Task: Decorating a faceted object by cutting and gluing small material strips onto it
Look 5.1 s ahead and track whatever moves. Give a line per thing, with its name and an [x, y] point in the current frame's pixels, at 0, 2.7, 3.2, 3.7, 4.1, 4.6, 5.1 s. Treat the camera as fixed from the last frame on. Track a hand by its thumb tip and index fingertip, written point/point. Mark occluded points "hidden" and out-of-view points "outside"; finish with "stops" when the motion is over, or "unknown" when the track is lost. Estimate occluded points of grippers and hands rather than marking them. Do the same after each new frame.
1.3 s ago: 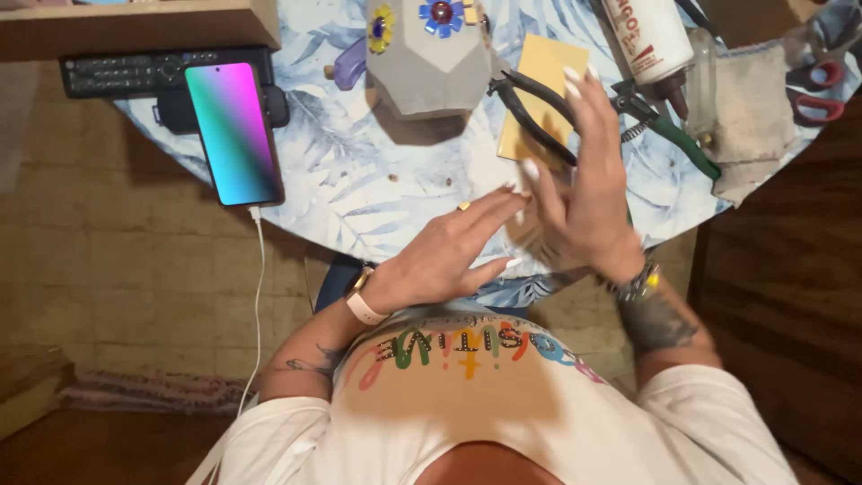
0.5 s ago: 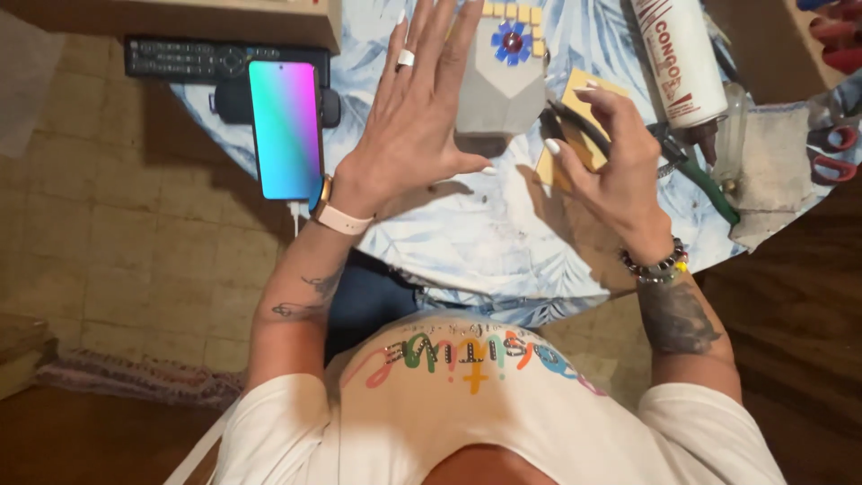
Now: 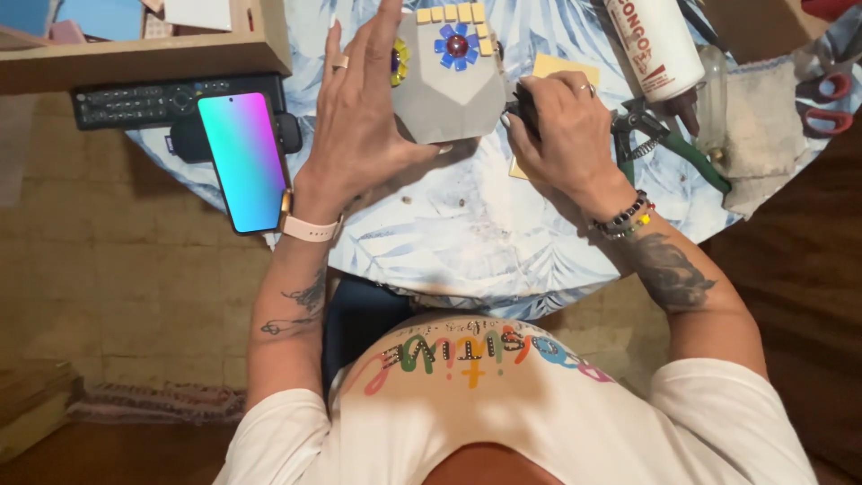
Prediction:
black-handled pliers: [528, 108] hidden hidden hidden [513, 47] stops
large yellow rectangular tile: [559, 101] [559, 101] [559, 101] [559, 101] [559, 101] [559, 101] [493, 197]

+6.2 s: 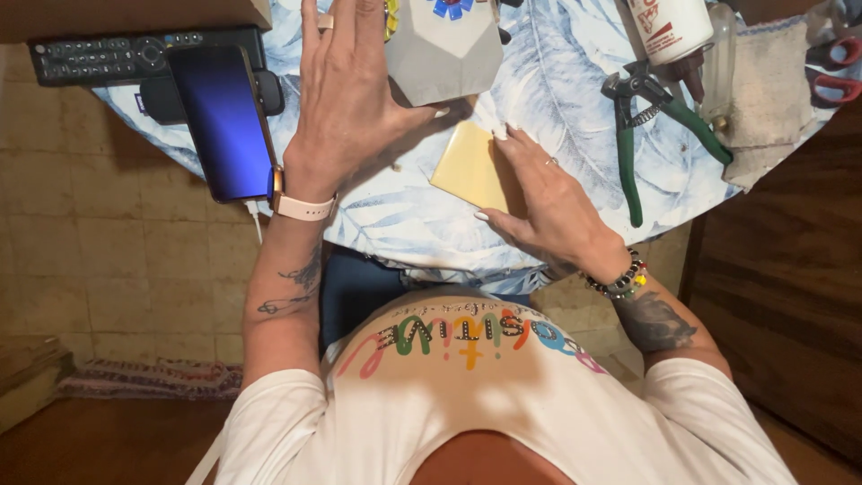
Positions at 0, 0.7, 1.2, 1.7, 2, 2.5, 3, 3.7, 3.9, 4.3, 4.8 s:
gray faceted pot with mosaic flowers: [443, 47] [448, 51] [447, 49] [439, 49] [444, 87] [440, 138] stops
large yellow rectangular tile: [482, 172] [473, 210] stops
left hand: [477, 108]/outside [475, 112]/outside [469, 114]/outside [463, 114]/outside [465, 160]/[382, 18] [455, 198]/[391, 77] [464, 199]/[394, 78] stops
right hand: [483, 216]/[501, 139] [520, 169]/[535, 120] [500, 128]/outside unknown

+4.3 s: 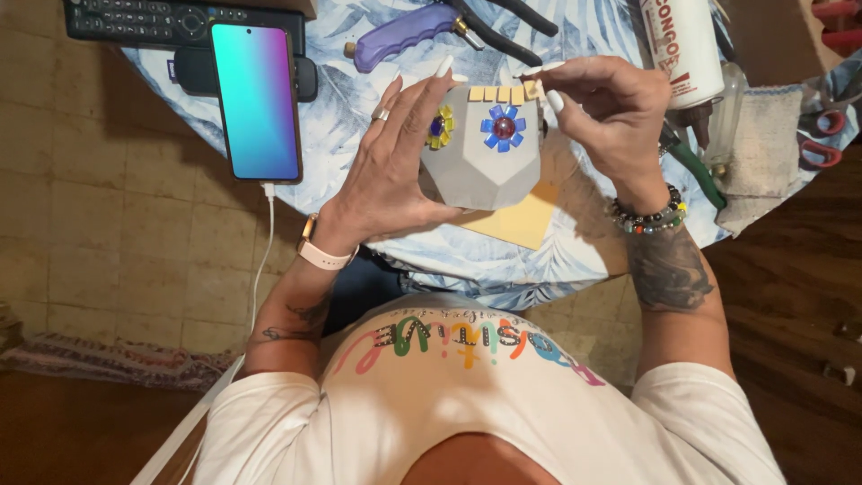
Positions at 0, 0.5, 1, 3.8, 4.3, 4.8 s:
left hand: [483, 209]/[443, 86] [486, 212]/[445, 85] [499, 209]/[466, 80] [427, 35]/[459, 6] [450, 88]/[456, 15] [407, 141]/[397, 79]
right hand: [550, 94]/[550, 76] [552, 97]/[537, 78] [483, 99]/[489, 87] unknown

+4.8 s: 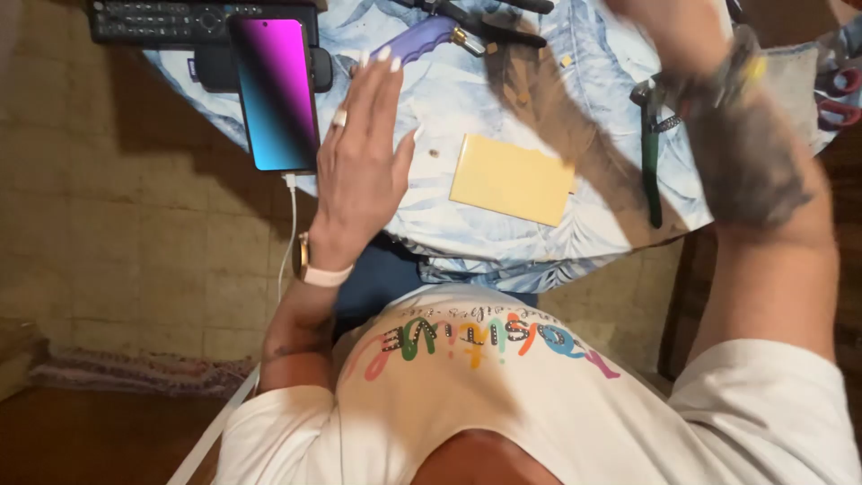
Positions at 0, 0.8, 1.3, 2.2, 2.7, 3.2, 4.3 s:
small yellow tile piece: [572, 187] [572, 187] [572, 187] [572, 187] [572, 187] [581, 177] [585, 72]
left hand: [414, 131]/[402, 68] [435, 170]/[435, 135] [390, 126]/[389, 91] [389, 137]/[382, 102] [501, 194]/[495, 130] [472, 209]/[470, 143] [496, 211]/[458, 130]
right hand: [557, 24]/[526, 20] [552, 103]/[561, 63] [560, 67]/[554, 52] [398, 78]/[411, 79] [594, 79]/[609, 78] [586, 178]/[584, 168] [567, 181]/[564, 179]

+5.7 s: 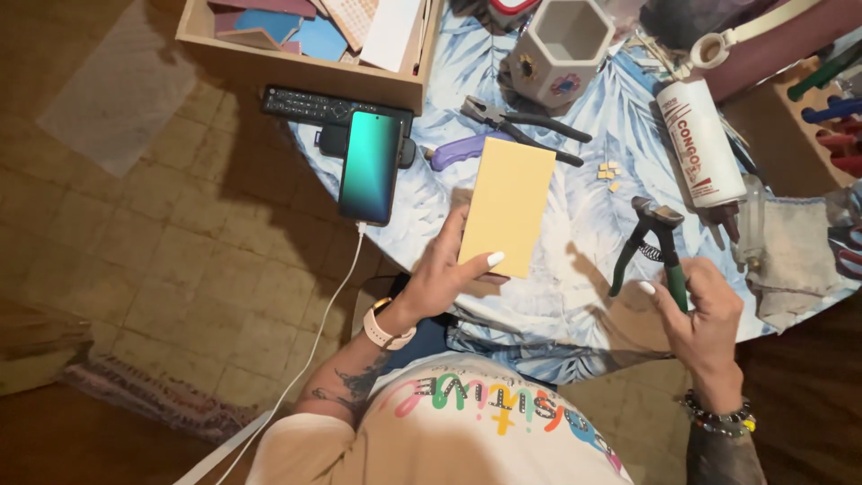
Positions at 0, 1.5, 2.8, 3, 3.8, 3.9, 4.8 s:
large yellow rectangular tile: [508, 206] [518, 185] [517, 195] [516, 195] [518, 205] stops
green-handled tile nippers: [652, 249] [580, 239] [577, 244] [577, 243] [583, 249] stops
left hand: [496, 258]/[487, 216] [506, 229]/[486, 200] [508, 233]/[489, 207] [507, 232]/[489, 208] [528, 237]/[520, 211] stops
right hand: [651, 281]/[665, 288] [606, 261]/[595, 231] [598, 267]/[592, 235] [597, 266]/[591, 237] [606, 273]/[602, 248] stops

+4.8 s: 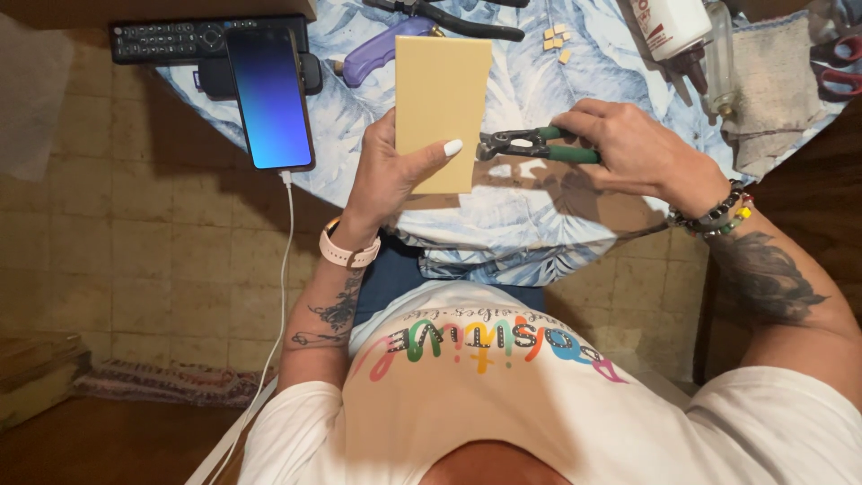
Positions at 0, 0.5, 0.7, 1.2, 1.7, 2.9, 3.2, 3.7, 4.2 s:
green-handled tile nippers: [536, 144] [535, 145] [536, 147] [533, 146] [534, 142] [547, 128] [562, 116] [619, 81] [580, 84]
right hand: [567, 162]/[558, 130] [565, 158]/[559, 137] [565, 161]/[558, 137] [564, 164]/[559, 139] [573, 161]/[562, 135] [583, 141]/[578, 126] [575, 138]/[574, 135] [567, 126]/[567, 116] [532, 134]/[539, 130]

